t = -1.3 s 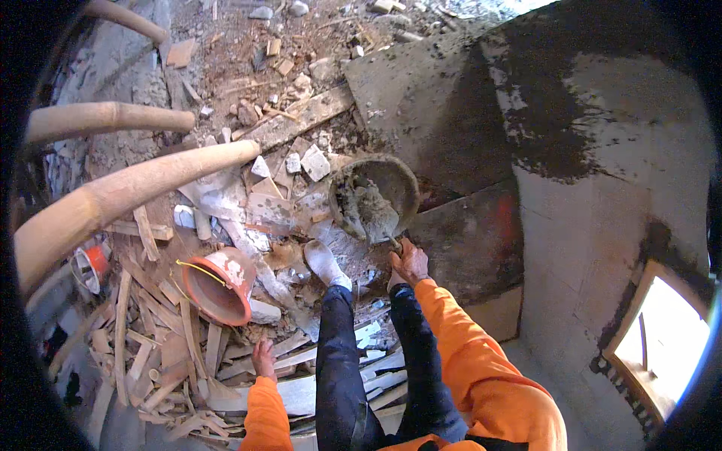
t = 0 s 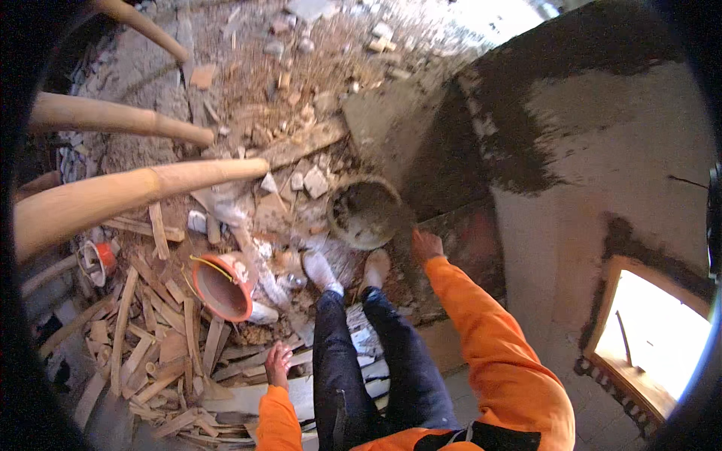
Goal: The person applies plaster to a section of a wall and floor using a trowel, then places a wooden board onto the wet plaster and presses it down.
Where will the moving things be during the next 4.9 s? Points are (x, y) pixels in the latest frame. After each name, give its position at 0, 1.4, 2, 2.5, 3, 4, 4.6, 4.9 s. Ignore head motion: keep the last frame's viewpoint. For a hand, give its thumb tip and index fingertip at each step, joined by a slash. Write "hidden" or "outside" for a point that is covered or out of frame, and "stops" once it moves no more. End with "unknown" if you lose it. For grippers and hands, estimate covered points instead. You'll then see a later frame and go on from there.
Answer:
mortar-coated bucket: (364, 212) (364, 212) (364, 212) (358, 212) (350, 215) (394, 326) (439, 348) (387, 349)
metal trowel with wooden handle: (408, 221) hidden (374, 219) (372, 239) (380, 232) (395, 295) (456, 337) (489, 382)
left hand: (273, 348)/(276, 344) (240, 320)/(248, 323) (327, 231)/(319, 227) (336, 232)/(334, 222) (328, 237)/(323, 233) (336, 338)/(329, 321) (363, 355)/(357, 340) (329, 361)/(307, 339)

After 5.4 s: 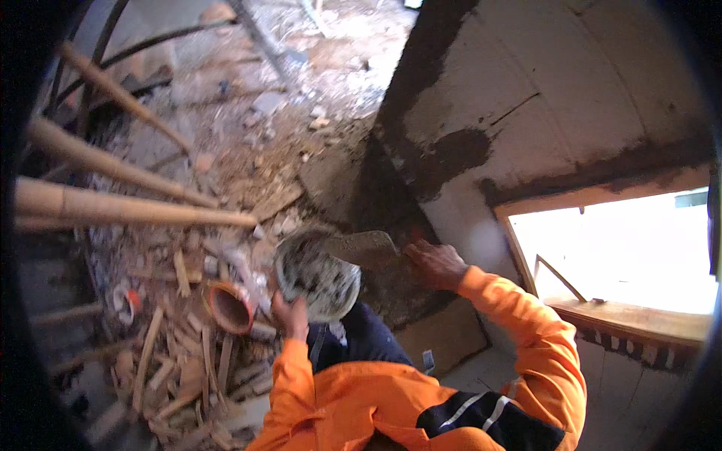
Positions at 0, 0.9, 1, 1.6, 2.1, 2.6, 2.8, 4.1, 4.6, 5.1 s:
mortar-coated bucket: (317, 274) (311, 265) (302, 273) (302, 259) (262, 252) (250, 251) (253, 250) (287, 281) (310, 291) (354, 291)
metal trowel with wooden handle: (370, 247) (322, 289) (341, 271) (345, 231) (309, 253) (282, 243) (448, 102) (309, 298) (496, 199) (380, 259)
left hand: (298, 298)/(290, 289) (294, 298)/(282, 290) (288, 307)/(271, 301) (289, 285)/(283, 278) (261, 278)/(257, 276) (241, 286)/(233, 275) (242, 285)/(234, 274) (265, 304)/(260, 293) (287, 311)/(279, 301) (323, 301)/(319, 291)
right hand: (425, 265)/(416, 247) (358, 295)/(353, 286) (369, 268)/(365, 266) (376, 260)/(369, 245) (333, 279)/(337, 270) (313, 239)/(316, 239) (443, 134)/(444, 131) (343, 320)/(347, 307) (502, 262)/(503, 242) (403, 304)/(404, 281)

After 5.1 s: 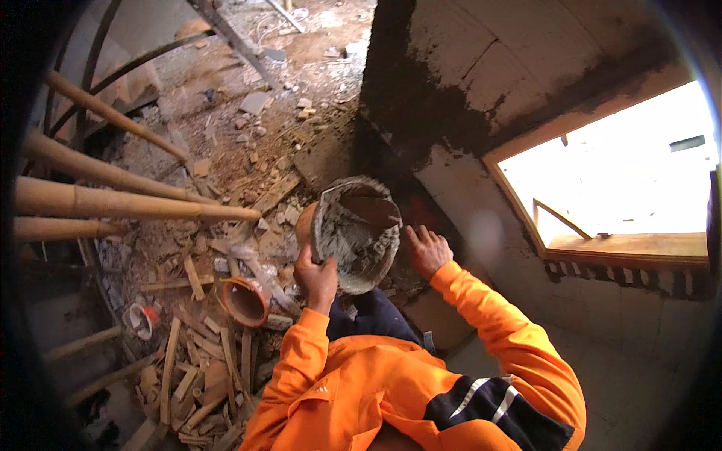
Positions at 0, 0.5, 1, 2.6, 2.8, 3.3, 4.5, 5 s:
mortar-coated bucket: (353, 235) (347, 245) (314, 266) (269, 349) (261, 353) (249, 301) (397, 224) (392, 232)
metal trowel with wooden handle: (378, 214) (370, 256) (339, 274) (270, 340) (270, 340) (262, 289) (417, 232) (398, 252)
left hand: (328, 258)/(323, 249) (325, 271)/(321, 266) (305, 297)/(294, 292) (278, 368)/(273, 370) (270, 366)/(267, 369) (259, 320)/(254, 320) (384, 233)/(381, 230) (378, 233)/(377, 229)
right hand: (407, 256)/(404, 233) (390, 275)/(395, 268) (360, 292)/(360, 282) (242, 289)/(244, 290) (246, 330)/(250, 336) (265, 285)/(257, 284) (423, 240)/(421, 230) (405, 261)/(400, 255)

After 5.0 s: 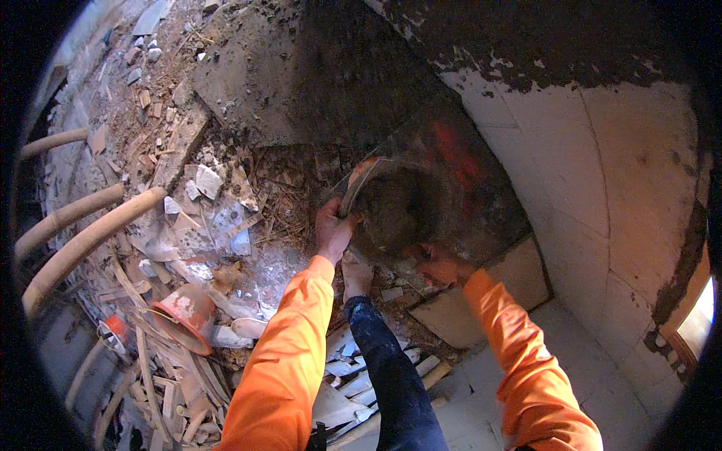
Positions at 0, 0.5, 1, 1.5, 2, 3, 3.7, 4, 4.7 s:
mortar-coated bucket: (391, 210) (389, 200) (408, 198) (415, 203) (406, 207) (157, 213) (164, 181) (163, 181) (158, 178)
metal trowel with wooden handle: (404, 238) (406, 218) (431, 213) (436, 222) (436, 223) (375, 118) (296, 111) (358, 73) (316, 2)
left hand: (359, 214)/(356, 205) (352, 209)/(347, 198) (368, 213)/(365, 198) (377, 221)/(373, 210) (372, 224)/(364, 207) (134, 257)/(127, 237) (128, 222)/(127, 197) stops
right hand: (418, 271)/(407, 252) (426, 247)/(405, 242) (445, 238)/(445, 234) (437, 252)/(442, 235) (439, 248)/(443, 237) (359, 151)/(379, 142) (284, 145)/(306, 131) (313, 101)/(338, 91) (284, 32)/(298, 17)

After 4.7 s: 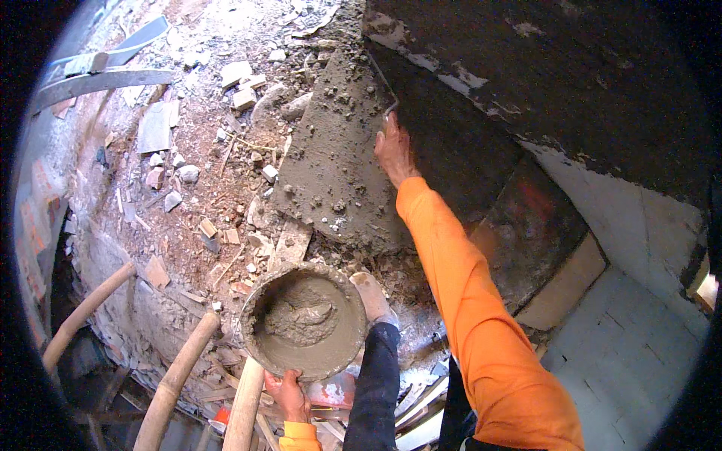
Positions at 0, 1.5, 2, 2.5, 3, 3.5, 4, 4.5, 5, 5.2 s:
mortar-coated bucket: (305, 321) (290, 331) (301, 326) (314, 331) (309, 325) (301, 318) (324, 317) (369, 295) (412, 248) (399, 261)
metal trowel with wooden handle: (385, 88) (336, 225) (435, 189) (431, 234) (305, 124) (451, 140) (471, 154) (482, 144) (476, 219) (531, 224)
left hand: (296, 373)/(275, 353) (289, 383)/(267, 367) (299, 380)/(277, 365) (310, 382)/(289, 368) (303, 376)/(282, 359) (299, 373)/(275, 354) (315, 367)/(297, 353) (356, 345)/(337, 329) (388, 290)/(379, 284) (380, 310)/(369, 300)
right hand: (375, 137)/(382, 117) (348, 261)/(353, 245) (426, 237)/(437, 222) (420, 271)/(431, 259) (322, 145)/(329, 144) (448, 165)/(444, 170) (459, 182)/(455, 186) (499, 164)/(503, 157) (498, 248)/(502, 236) (516, 240)/(522, 234)

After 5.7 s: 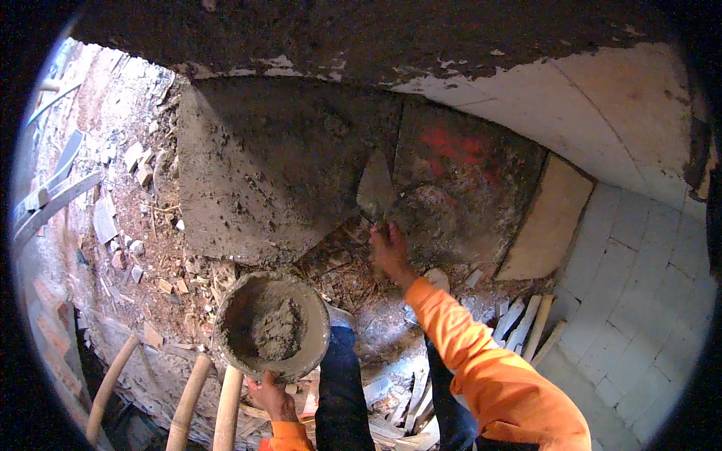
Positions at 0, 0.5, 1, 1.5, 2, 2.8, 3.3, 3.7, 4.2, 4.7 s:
mortar-coated bucket: (272, 327) (267, 320) (257, 323) (263, 323) (264, 323) (269, 338) (272, 334) (274, 331) (266, 332) (285, 313)
metal trowel with wooden handle: (376, 192) (383, 155) (351, 149) (343, 154) (345, 184) (285, 256) (306, 235) (327, 156) (335, 104) (336, 291)
left hand: (273, 371)/(255, 360) (265, 368)/(248, 358) (255, 370)/(239, 359) (262, 374)/(245, 361) (264, 372)/(249, 361) (279, 385)/(267, 381) (281, 381)/(269, 378) (281, 379)/(270, 378) (271, 380)/(257, 373) (294, 361)/(277, 351)
right hand: (376, 231)/(381, 223) (364, 175)/(375, 175) (349, 184)/(361, 178) (335, 195)/(346, 184) (324, 221)/(342, 213) (317, 275)/(318, 268) (342, 237)/(347, 228) (353, 158)/(349, 147) (357, 112)/(364, 100) (379, 305)/(377, 280)

